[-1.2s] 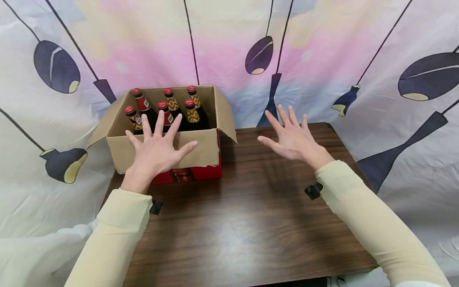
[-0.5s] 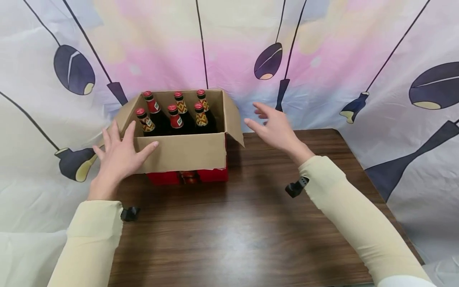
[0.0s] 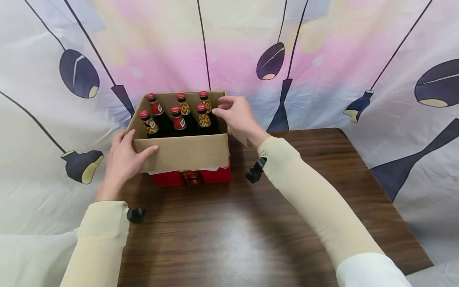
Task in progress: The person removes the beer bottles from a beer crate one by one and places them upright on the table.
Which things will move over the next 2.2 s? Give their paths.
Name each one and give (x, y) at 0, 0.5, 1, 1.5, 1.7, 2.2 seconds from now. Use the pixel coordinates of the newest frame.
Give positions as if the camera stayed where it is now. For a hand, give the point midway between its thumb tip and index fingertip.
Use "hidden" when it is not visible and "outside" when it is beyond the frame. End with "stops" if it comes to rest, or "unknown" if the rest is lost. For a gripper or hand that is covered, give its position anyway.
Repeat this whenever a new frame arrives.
green beer bottle with gold neck label: (206, 126) (204, 127) (204, 127) (202, 128) (201, 126) (200, 118)
right hand: (209, 104) (195, 109) (195, 112) (191, 110) (187, 108) (184, 95)

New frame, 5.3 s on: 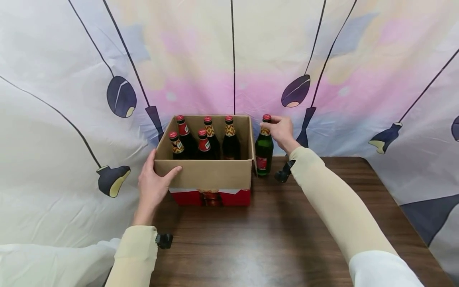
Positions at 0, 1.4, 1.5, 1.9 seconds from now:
right hand: (258, 120) (253, 122) (252, 121) (249, 101)

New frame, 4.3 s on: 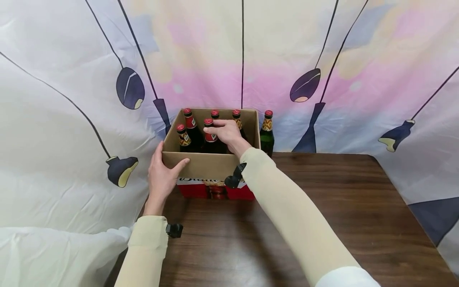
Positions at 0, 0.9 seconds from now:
green beer bottle with red neck label: (212, 141) (219, 133)
right hand: (201, 124) (206, 107)

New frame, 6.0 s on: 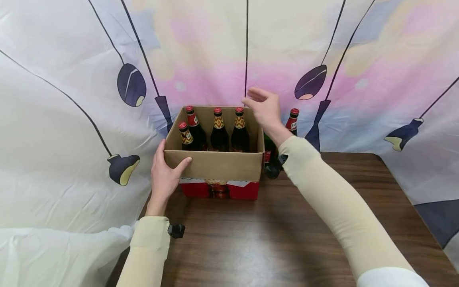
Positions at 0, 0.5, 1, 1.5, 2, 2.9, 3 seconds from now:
green beer bottle with gold neck label: (189, 142) (189, 142) (188, 141) (188, 142) (188, 143) (205, 134) (207, 134)
right hand: (239, 93) (193, 122) (180, 128) (176, 130) (176, 129) (190, 111) (192, 108)

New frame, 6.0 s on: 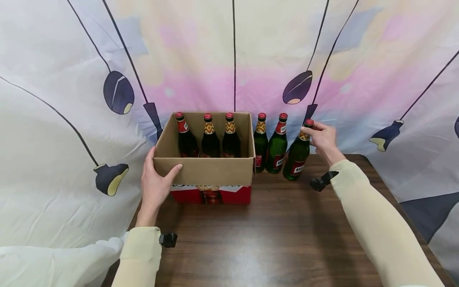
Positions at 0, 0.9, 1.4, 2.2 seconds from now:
right hand: (299, 123) (297, 119) (296, 118) (282, 98)

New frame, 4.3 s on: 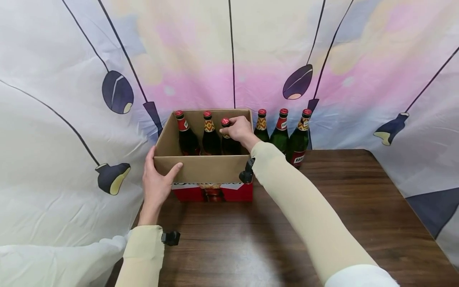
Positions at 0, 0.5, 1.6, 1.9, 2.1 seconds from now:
green beer bottle with gold neck label: (229, 142) (228, 141) (225, 140) (226, 133) (230, 122)
right hand: (216, 127) (215, 124) (213, 117) (214, 105) (218, 91)

